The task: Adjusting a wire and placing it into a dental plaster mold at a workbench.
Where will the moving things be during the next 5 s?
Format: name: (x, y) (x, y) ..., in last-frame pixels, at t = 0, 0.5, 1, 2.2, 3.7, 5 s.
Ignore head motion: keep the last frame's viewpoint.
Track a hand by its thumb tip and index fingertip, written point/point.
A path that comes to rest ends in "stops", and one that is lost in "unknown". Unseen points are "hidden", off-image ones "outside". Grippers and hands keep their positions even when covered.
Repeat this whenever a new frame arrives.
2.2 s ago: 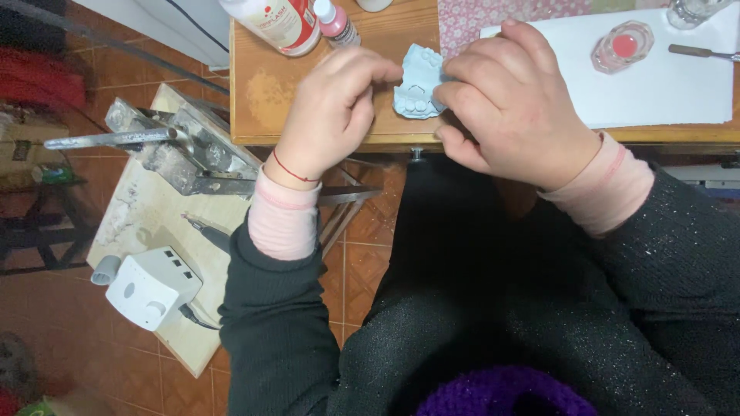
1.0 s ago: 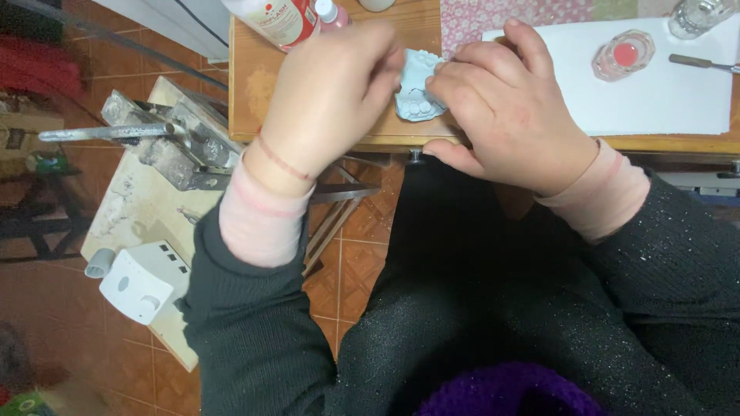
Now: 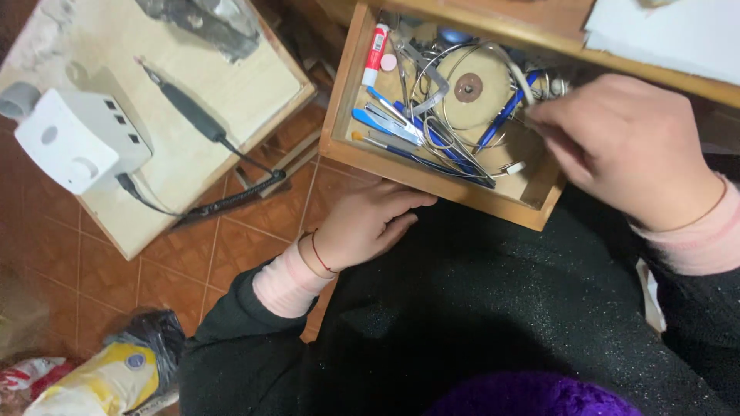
metal tweezers: (460, 148) (460, 148) hidden (589, 137) outside outside
wooden drawer: (449, 121) (445, 136) (458, 138) (457, 124) (472, 101) (484, 115)
left hand: (413, 221)/(430, 198) (406, 232)/(427, 222) (404, 236)/(428, 220) (417, 182)/(424, 164) (457, 87)/(465, 78) outside
right hand: (542, 132)/(533, 116) (527, 120)/(529, 117) (474, 197)/(482, 182) (655, 118)/(674, 120) outside outside

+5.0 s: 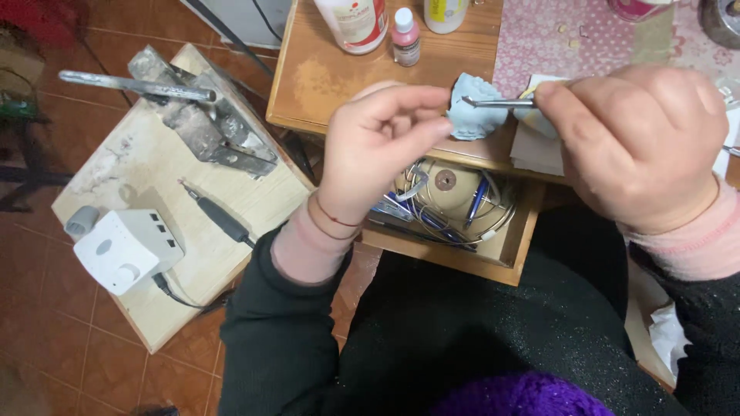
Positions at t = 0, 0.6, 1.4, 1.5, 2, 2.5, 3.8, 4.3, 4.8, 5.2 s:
small bent wire clasp: (465, 99) (467, 118) hidden hidden hidden hidden hidden hidden hidden hidden
metal tweezers: (506, 104) (505, 119) hidden hidden hidden hidden (435, 214) stops
left hand: (444, 133)/(446, 105) (460, 122)/(454, 111) (461, 172)/(481, 159) (470, 180)/(499, 173) (491, 185)/(518, 175) (510, 176)/(506, 167) (465, 138)/(468, 107) (475, 144)/(472, 116) (474, 139)/(474, 116) (475, 137)/(474, 119)
right hand: (563, 110)/(540, 92) (568, 124)/(547, 112) (504, 188)/(491, 171) (511, 192)/(505, 176) (514, 181)/(531, 169) (525, 177)/(524, 165) (511, 122)/(521, 120) (505, 139)/(505, 131) (503, 134)/(511, 131) (525, 134)/(520, 129)

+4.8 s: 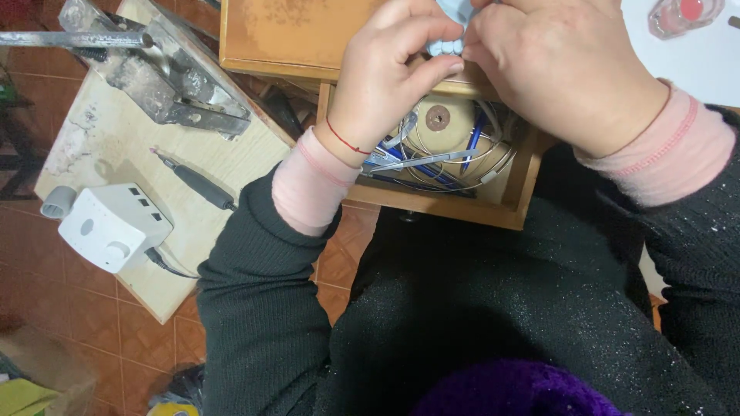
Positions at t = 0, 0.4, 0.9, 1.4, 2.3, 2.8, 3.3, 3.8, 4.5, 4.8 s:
light blue dental plaster mold: (451, 23) (460, 31) (471, 19) (470, 11) stops
left hand: (455, 64)/(452, 32) (455, 61)/(450, 36) (457, 60)/(457, 36) (455, 56)/(457, 29) (453, 56)/(458, 27) (452, 56)/(454, 33) (453, 57)/(455, 34) (456, 59)/(457, 30) (451, 50)/(450, 26) (448, 47)/(447, 25)
right hand: (487, 52)/(496, 46) (517, 47)/(510, 41) (547, 114)/(548, 107) (554, 87)/(558, 81) (541, 86)/(548, 81) (537, 89)/(544, 82) (536, 91)/(541, 84) stops

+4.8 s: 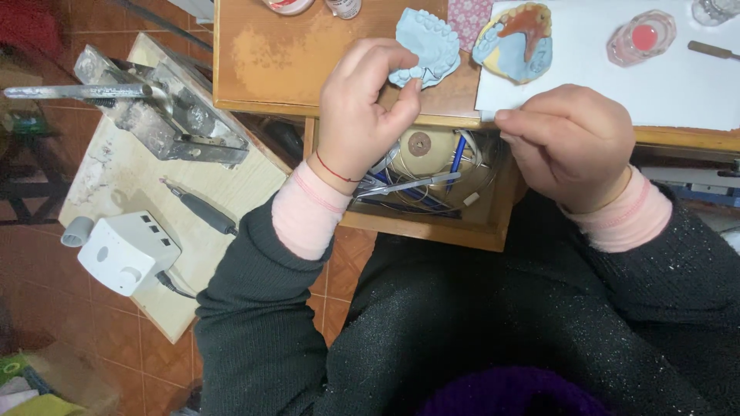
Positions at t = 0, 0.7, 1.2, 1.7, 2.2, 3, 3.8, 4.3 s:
light blue dental plaster mold: (427, 49) (414, 55) (411, 56) (413, 58) (414, 55) (417, 55) (421, 54) (417, 41)
small bent wire clasp: (427, 75) (421, 82) (416, 80) hidden hidden hidden hidden (429, 58)
left hand: (414, 81)/(409, 62) (408, 87)/(401, 72) (409, 87)/(400, 73) (411, 86)/(402, 73) (417, 82)/(405, 69) (416, 83)/(414, 71) (415, 34)/(416, 29) (408, 83)/(395, 27)
right hand: (502, 122)/(502, 118) (461, 103)/(451, 84) (466, 87)/(461, 86) (463, 82)/(460, 80) (444, 67)/(451, 71) (446, 103)/(450, 80) (432, 88)/(440, 74) (437, 72)/(452, 49)

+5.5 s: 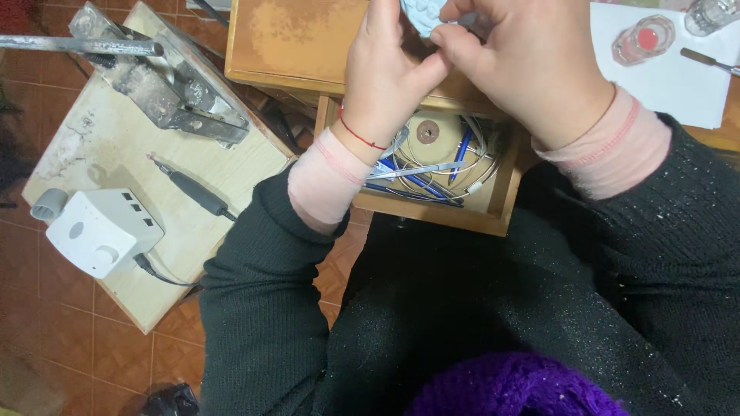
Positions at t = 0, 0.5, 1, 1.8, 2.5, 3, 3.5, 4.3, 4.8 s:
light blue dental plaster mold: (424, 12) (423, 16) (422, 18) (424, 24) (435, 26) (437, 40) (439, 52) (436, 37) (435, 38)
metal tweezers: (416, 170) (416, 170) (416, 170) (416, 170) (416, 170) (416, 170) (381, 180) (474, 72) (466, 69)
left hand: (455, 41)/outside (455, 48)/outside (458, 46)/(423, 6) (427, 36)/(409, 2) (438, 42)/(408, 7) unknown

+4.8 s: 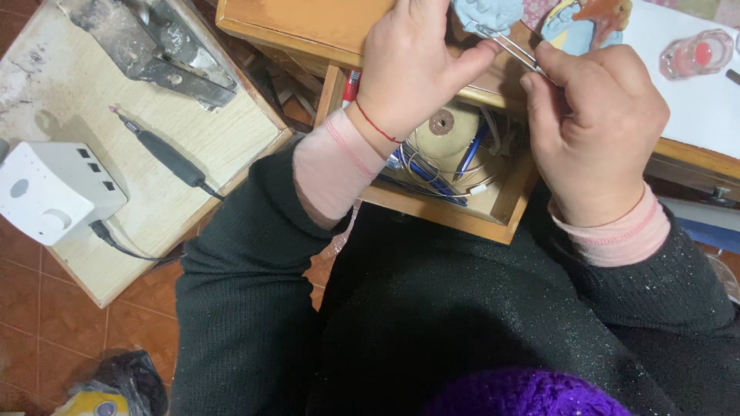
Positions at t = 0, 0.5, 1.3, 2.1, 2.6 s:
light blue dental plaster mold: (487, 13) (488, 11) (483, 0) (613, 29) outside
left hand: (494, 43)/outside (495, 41)/outside (494, 45)/outside (572, 100)/outside (640, 180)/outside
right hand: (539, 90)/(547, 64) (565, 88)/(565, 72) (577, 120)/(588, 90) (550, 123)/outside (733, 160)/outside

